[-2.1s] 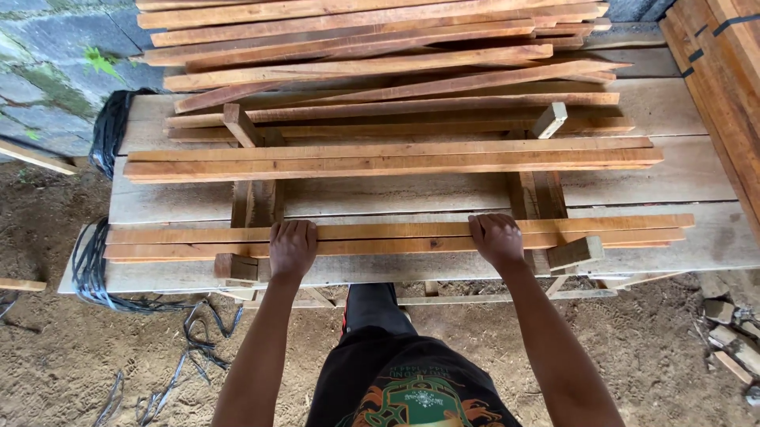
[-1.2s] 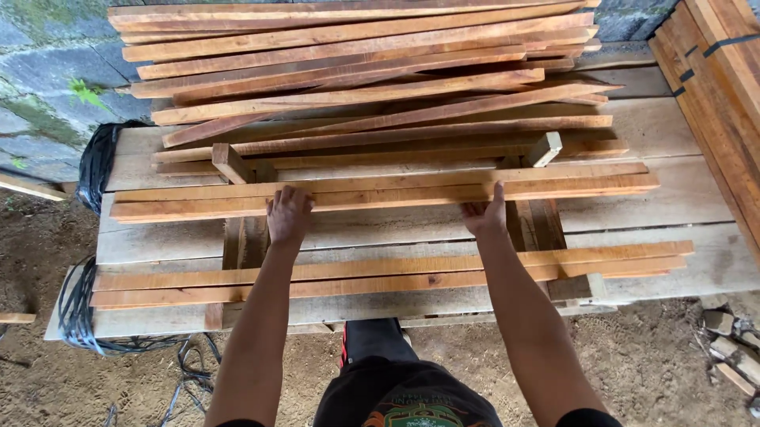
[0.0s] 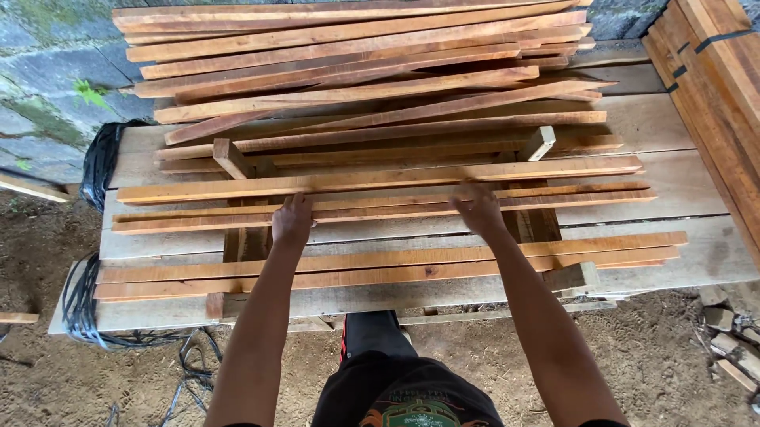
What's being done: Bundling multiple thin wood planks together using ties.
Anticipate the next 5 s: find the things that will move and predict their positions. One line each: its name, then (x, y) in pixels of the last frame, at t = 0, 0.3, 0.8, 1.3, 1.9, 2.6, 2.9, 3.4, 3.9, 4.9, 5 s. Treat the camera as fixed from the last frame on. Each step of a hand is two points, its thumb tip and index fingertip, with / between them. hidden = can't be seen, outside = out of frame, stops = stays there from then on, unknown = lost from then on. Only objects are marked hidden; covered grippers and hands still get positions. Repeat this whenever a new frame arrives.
pair of thin orange wood planks: (385, 211) (382, 213) (384, 221) (383, 228) (384, 245) stops
pair of thin reddish-orange wood planks: (382, 179) (382, 179) (382, 179) (382, 179) (382, 179) (376, 189) (385, 192) (384, 196) stops
left hand: (312, 224)/(307, 208) (308, 227)/(305, 212) (312, 244)/(306, 226) (323, 237)/(307, 221) (310, 228)/(307, 244) (311, 199)/(303, 199) (320, 200)/(317, 190) (321, 208)/(318, 194) (317, 218)/(313, 197) stops
right hand: (448, 201)/(456, 187) (446, 216)/(457, 197) (448, 229)/(462, 214) (445, 222)/(460, 211) (459, 224)/(468, 234) (491, 181)/(485, 198) (501, 184)/(485, 196) (501, 194)/(491, 202) (442, 201)/(452, 186) (439, 204)/(458, 187) (441, 205)/(460, 188)

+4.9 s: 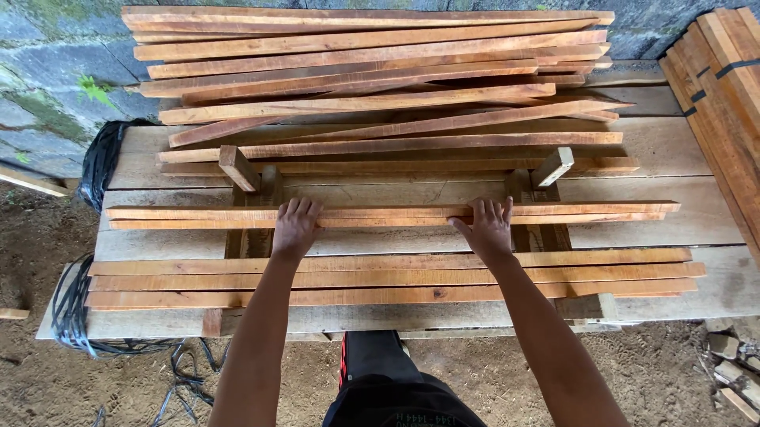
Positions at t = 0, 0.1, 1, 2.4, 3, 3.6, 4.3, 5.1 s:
pair of thin reddish-orange wood planks: (392, 216) (392, 216) (397, 229) (401, 246) (397, 239) stops
left hand: (320, 231)/(318, 209) (321, 232)/(318, 212) (322, 222)/(307, 228) (309, 238)/(308, 237) (172, 240)/(166, 247) (104, 242)/(114, 229) (122, 243)/(127, 226) (109, 244)/(132, 230)
right hand: (450, 222)/(471, 205) (452, 223)/(472, 207) (463, 222)/(476, 225) (443, 246)/(453, 247) (291, 238)/(304, 243) (288, 241)/(303, 245) (288, 236)/(295, 230) (173, 266)/(195, 230)

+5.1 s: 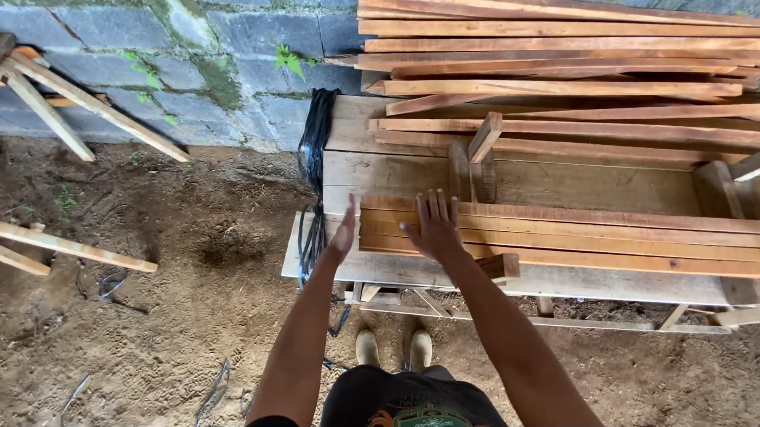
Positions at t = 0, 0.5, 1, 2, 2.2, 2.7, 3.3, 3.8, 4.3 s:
black plastic tie strip: hidden (309, 238) (302, 247) (261, 157) (296, 141) (366, 188) (367, 207) (478, 201) (478, 190)
left hand: (346, 203)/(351, 194) (321, 233)/(322, 232) (306, 236)/(302, 238) (277, 197)/(273, 196) (295, 187)/(294, 184) (340, 240)/(340, 239) (348, 277)/(344, 277) (464, 273)/(461, 279) (479, 214)/(485, 220)
right hand: (403, 227)/(419, 196) (411, 221)/(427, 192) (411, 224)/(427, 195) (413, 224)/(430, 196) (415, 208)/(428, 190) (402, 119)/(389, 134) (397, 144)/(401, 145) (493, 133)/(484, 141) (492, 163)/(480, 164)

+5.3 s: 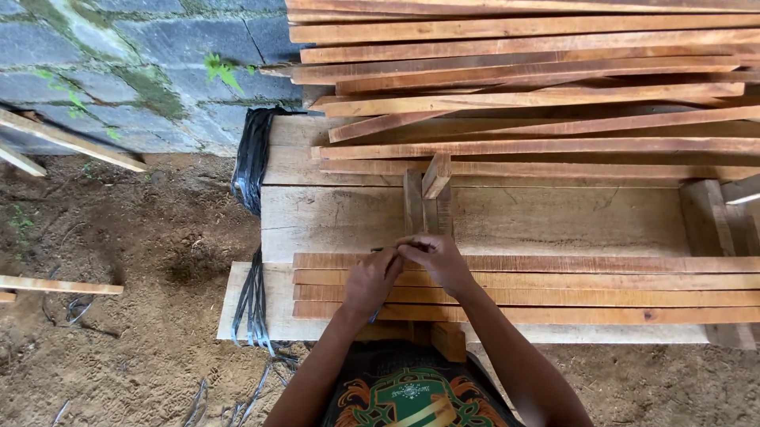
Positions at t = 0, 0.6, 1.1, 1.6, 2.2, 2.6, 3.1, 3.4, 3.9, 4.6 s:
black plastic tie strip: (387, 279) (386, 294) (399, 281) (404, 278) (395, 283) (391, 271) (394, 273) (399, 261) (393, 266) (393, 273)
left hand: (402, 254)/(395, 266) (399, 272)/(398, 270) (401, 283)/(400, 280) (401, 269)/(405, 257) (387, 261)/(396, 257) (386, 263)/(382, 267) (375, 237)/(383, 241) (394, 272)/(389, 260) (382, 273)/(389, 286) (382, 275)/(387, 277)
right hand: (399, 251)/(396, 242) (410, 265)/(406, 260) (414, 264)/(403, 257) (415, 262)/(401, 259) (410, 260)/(398, 255) (408, 231)/(405, 237) (396, 197)/(392, 203) (397, 181)/(400, 193) (361, 211)/(370, 229) (372, 208)/(380, 227)

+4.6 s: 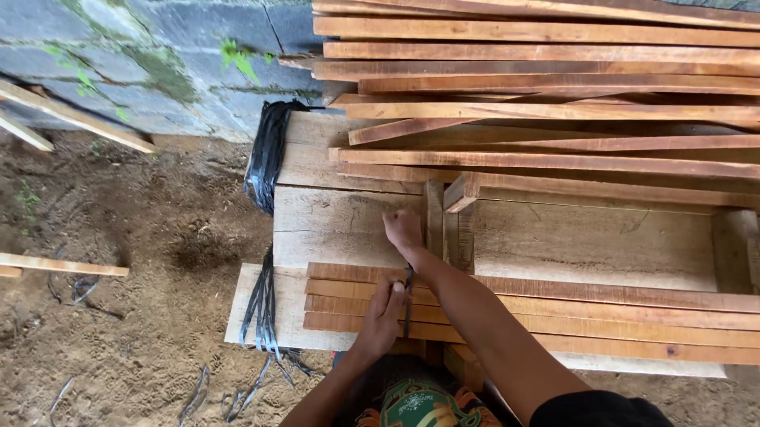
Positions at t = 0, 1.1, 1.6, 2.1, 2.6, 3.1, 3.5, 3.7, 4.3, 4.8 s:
left hand: (400, 291)/(405, 292) (400, 260)/(409, 289) (395, 262)/(401, 291) (392, 262)/(399, 289) (394, 258)/(408, 274) (403, 275)/(413, 288) (402, 268)/(404, 294) (397, 260)/(393, 280) (402, 232)/(397, 242) (395, 262)/(394, 274)
right hand: (386, 213)/(395, 233) (383, 223)/(394, 231) (383, 224)/(386, 240) (382, 230)/(385, 246) (383, 231)/(386, 245) (387, 226)/(389, 245) (390, 218)/(395, 231) (417, 214)/(414, 228) (415, 292)/(410, 275) (405, 293)/(404, 275)

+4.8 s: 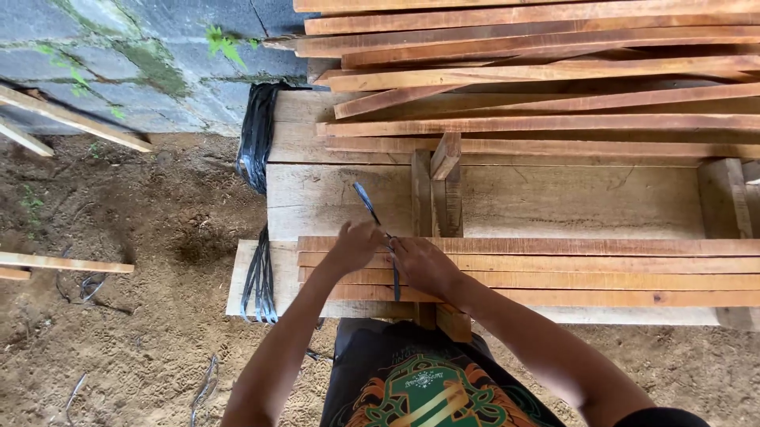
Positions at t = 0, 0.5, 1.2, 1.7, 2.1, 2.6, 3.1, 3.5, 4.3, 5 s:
left hand: (380, 228)/(381, 242) (394, 228)/(396, 238) (401, 237)/(395, 233) (399, 234)/(391, 236) (392, 250)/(395, 240) (388, 241)/(397, 234) (391, 241)/(394, 236) (390, 238)/(389, 231) (388, 237)/(379, 236) (388, 239)/(388, 233)
right hand: (391, 257)/(390, 241) (422, 230)/(407, 231) (371, 197)/(385, 178) (397, 244)/(394, 224) (397, 242)/(395, 234) (397, 237)/(394, 237) (398, 239)/(413, 244) (396, 235)/(399, 239) (398, 236)/(397, 233) (396, 230)/(403, 226)

